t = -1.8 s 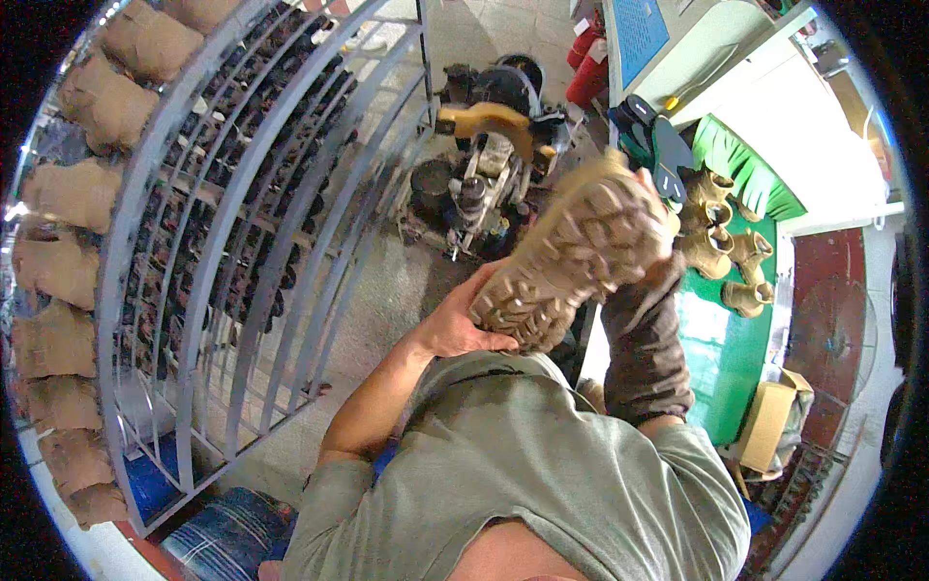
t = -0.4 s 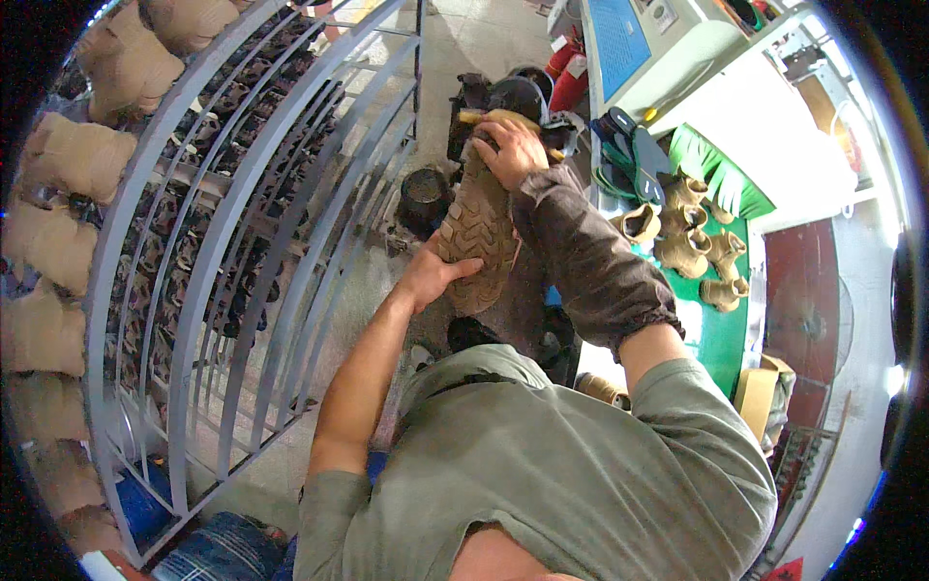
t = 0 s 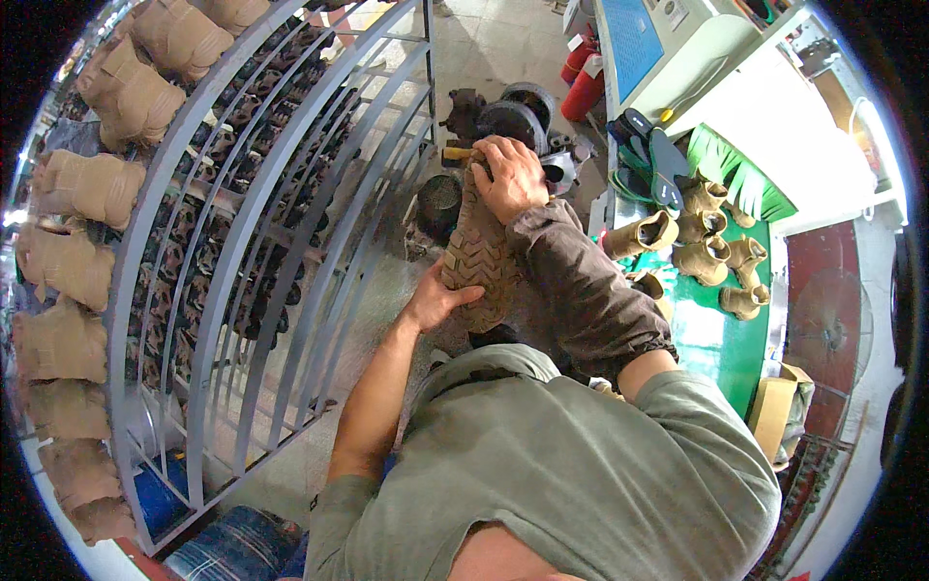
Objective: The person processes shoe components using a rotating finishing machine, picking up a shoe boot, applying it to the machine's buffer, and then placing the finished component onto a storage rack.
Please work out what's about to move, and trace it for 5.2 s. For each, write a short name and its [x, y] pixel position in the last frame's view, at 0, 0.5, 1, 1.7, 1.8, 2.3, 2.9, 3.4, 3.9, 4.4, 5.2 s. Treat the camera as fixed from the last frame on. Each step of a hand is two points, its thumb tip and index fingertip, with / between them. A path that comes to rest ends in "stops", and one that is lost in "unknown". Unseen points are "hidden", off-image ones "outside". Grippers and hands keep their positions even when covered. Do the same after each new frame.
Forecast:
tan boot: [482, 247] [475, 262] [492, 257] [509, 314] [536, 320] [481, 266] [362, 156] [362, 9] outside hidden hidden
gray-green shoe last: hidden hidden hidden [530, 228] [530, 228] [484, 264] hidden hidden hidden hidden hidden
left hand: [482, 291]/[477, 253] [487, 306]/[466, 268] [518, 296]/[502, 262] [455, 328]/[456, 284] [486, 263]/[497, 253] [502, 285]/[503, 253] [294, 574]/[288, 567] [377, 379]/[381, 372] [379, 381]/[383, 387] [398, 336]/[397, 335] [435, 341]/[433, 334]
right hand: [477, 166]/[479, 142] [471, 233]/[483, 170] [453, 198]/[494, 171] [533, 318]/[556, 279] [553, 332]/[569, 307] [531, 281]/[514, 272] [423, 136]/[412, 113] [385, 3]/outside [427, 34]/[422, 21] [679, 285]/[689, 280] [738, 316]/[738, 320]

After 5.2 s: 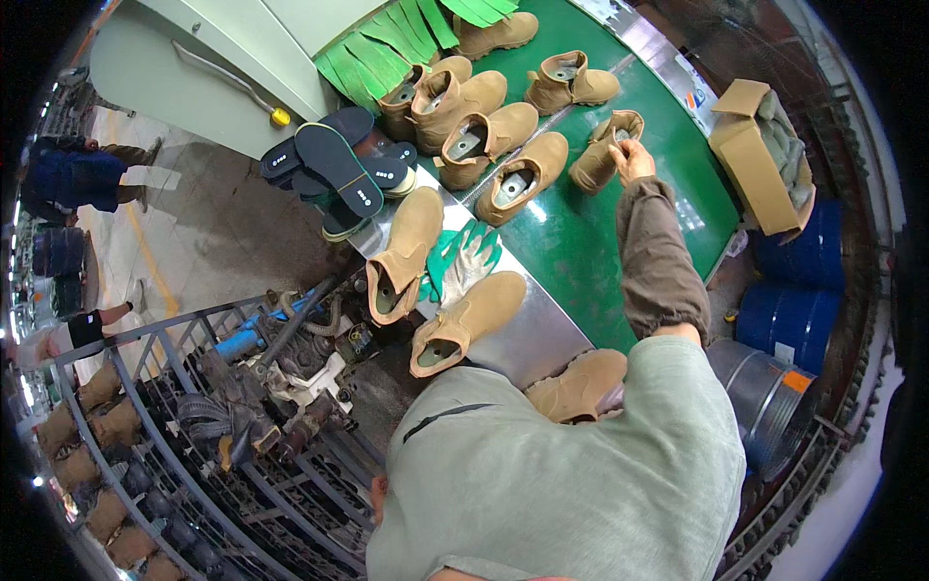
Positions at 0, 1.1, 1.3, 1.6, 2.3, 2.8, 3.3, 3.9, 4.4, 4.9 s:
tan boot: [604, 151] [311, 522] [308, 494] [305, 496] [296, 494] [300, 497] [306, 504] [320, 521] [320, 512] [384, 471]
left hand: [392, 476]/[388, 469] [379, 519]/[322, 503] [367, 497]/[314, 482] [361, 498]/[308, 482] [356, 501]/[306, 479] [344, 502]/[305, 479] [350, 503]/[312, 475] [377, 496]/[337, 472] [375, 505]/[348, 480] [407, 473]/[371, 454]
right hand: [611, 147]/[617, 146] [269, 494]/[263, 469] [251, 461]/[251, 434] [241, 464]/[242, 438] [241, 451]/[242, 432] [235, 445]/[225, 434] [249, 470]/[238, 462] [300, 519]/[263, 518] [264, 495]/[261, 468] [403, 476]/[384, 427]

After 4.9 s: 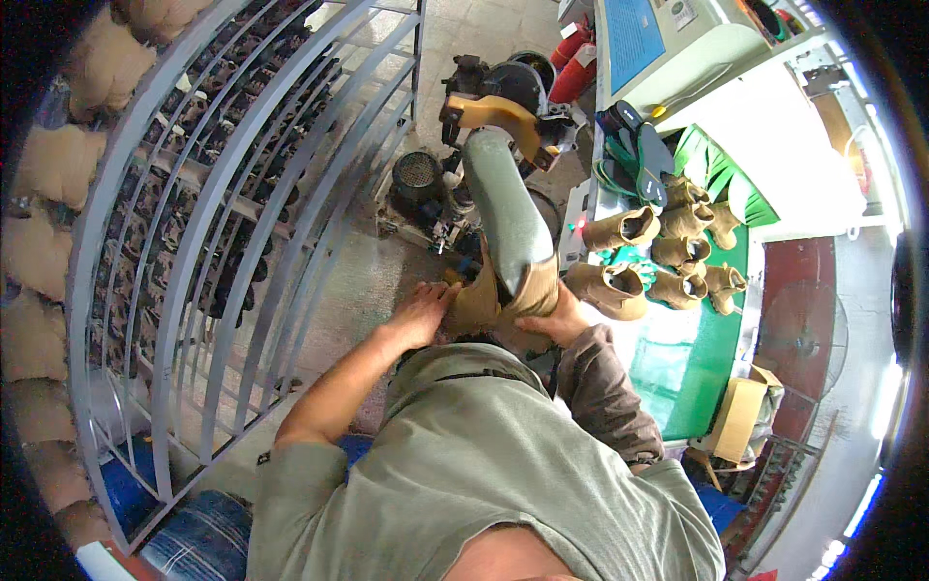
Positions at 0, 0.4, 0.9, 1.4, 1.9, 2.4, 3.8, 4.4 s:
tan boot: [496, 302] [528, 299] [401, 269] [281, 26] outside hidden hidden hidden
gray-green shoe last: [507, 206] [506, 203] [274, 501] hidden hidden hidden hidden hidden
tan boot: [724, 286] [724, 286] [724, 286] [724, 286] [724, 286] [724, 286] [674, 263] [504, 242]
left hand: [446, 335]/[453, 285] [516, 204]/[524, 205] [287, 520]/[271, 494] [298, 377]/[303, 372] [361, 352]/[348, 339] [371, 334]/[366, 330] [656, 209]/[660, 213] [473, 322]/[454, 254]
right hand: [520, 322]/[541, 277] [530, 306]/[540, 276] [455, 225]/[439, 196] [356, 47]/[353, 44] outside [676, 161]/[683, 144] [776, 223]/[765, 198] [573, 178]/[551, 159]

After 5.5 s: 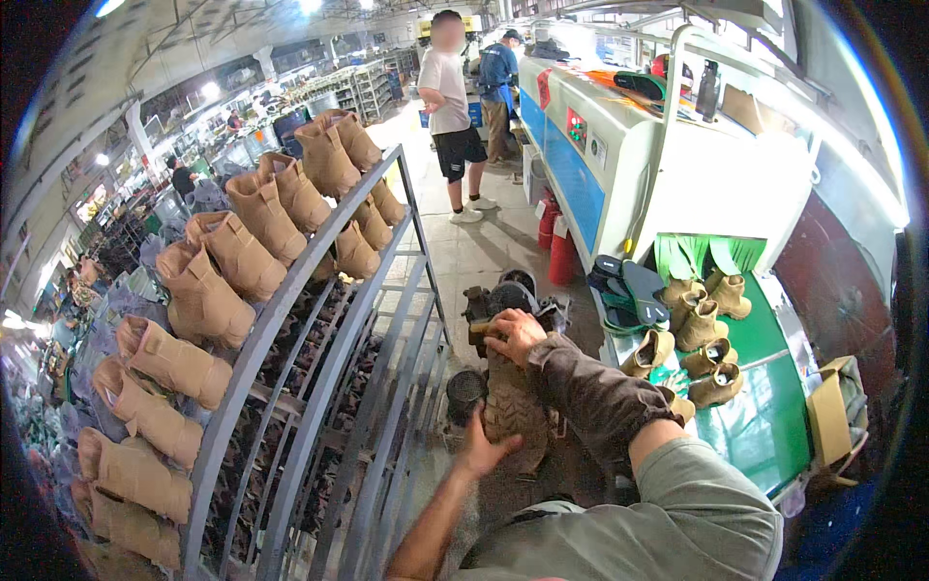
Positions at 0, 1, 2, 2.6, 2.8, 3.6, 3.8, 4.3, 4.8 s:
tan boot: [512, 404] [517, 424] [516, 409] [517, 434] [518, 441] [569, 470] [578, 463] [516, 450] [418, 416]
gray-green shoe last: hidden hidden hidden hidden hidden [543, 394] [542, 393] [462, 505] hidden
left hand: [515, 435]/[484, 401] [520, 468]/[514, 447] [522, 466]/[523, 447] [522, 469]/[513, 452] [520, 481]/[513, 457] [525, 426]/[527, 414] [539, 388]/[548, 387] [483, 513]/[467, 497] outside
right hand: [489, 342]/[492, 328] [494, 362]/[494, 349] [494, 367]/[491, 351] [492, 392]/[493, 373] [496, 411]/[498, 387] [587, 479]/[593, 457] [586, 468]/[586, 447] [536, 455]/[525, 442] [449, 410]/[440, 403]

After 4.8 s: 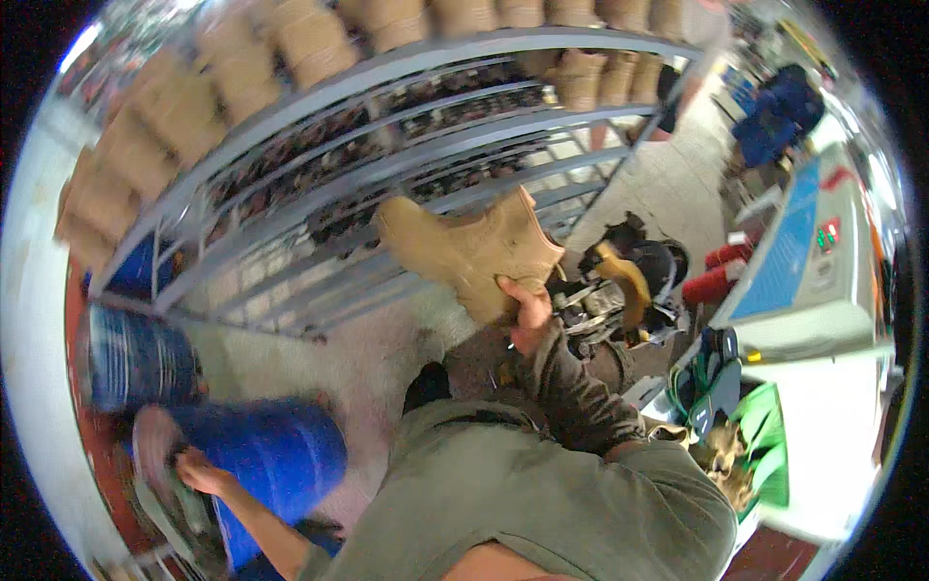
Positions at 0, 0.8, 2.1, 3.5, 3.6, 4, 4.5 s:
tan boot: [476, 256] [550, 79] [541, 82] stops
tan boot: hidden hidden [650, 567] [555, 354] [561, 347] [552, 355] [538, 357]
left hand: [181, 455]/[181, 451] [376, 328]/[384, 328] [574, 430]/[586, 427] [526, 381]/[541, 330] [540, 365]/[552, 334] [533, 369]/[549, 327] [517, 370]/[541, 327]
right hand: [506, 280]/[508, 266] [531, 112]/[548, 100] [670, 575]/[660, 579] [618, 283]/[627, 286] [627, 275]/[635, 280] [607, 288]/[619, 282] [591, 298]/[609, 285]

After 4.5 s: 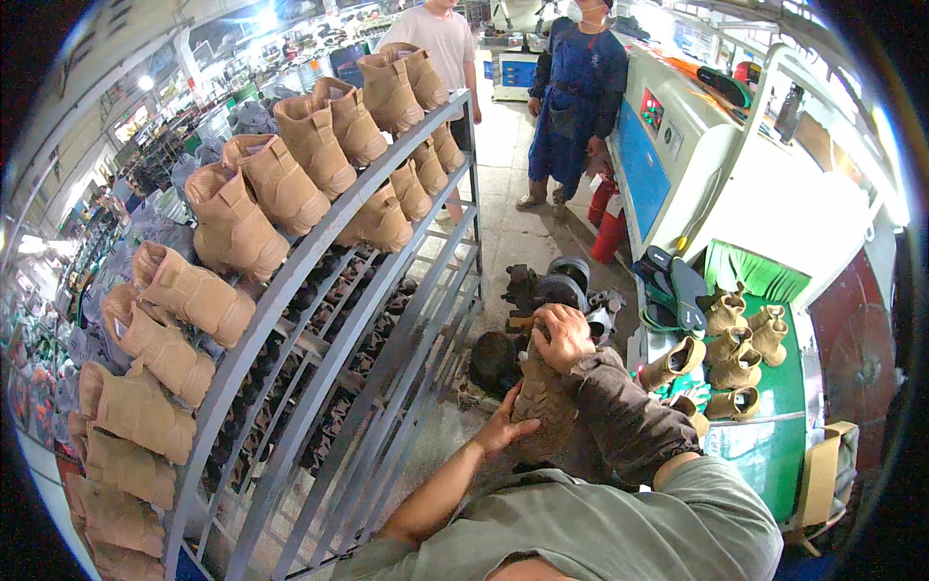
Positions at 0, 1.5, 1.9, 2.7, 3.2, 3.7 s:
tan boot: [543, 399] [537, 401] [533, 410] [565, 453] [553, 446] [422, 342]
gray-green shoe last: hidden hidden hidden [571, 366] [577, 359] [408, 474]
left hand: [538, 423]/[525, 383] [525, 421]/[518, 379] [519, 437]/[514, 404] [518, 456]/[533, 431] [579, 350]/[582, 352] [466, 507]/[438, 451]
right hand: [537, 332]/[539, 313] [528, 337]/[529, 326] [527, 365]/[527, 351] [581, 459]/[598, 433] [584, 440]/[584, 425] [470, 334]/[462, 333]

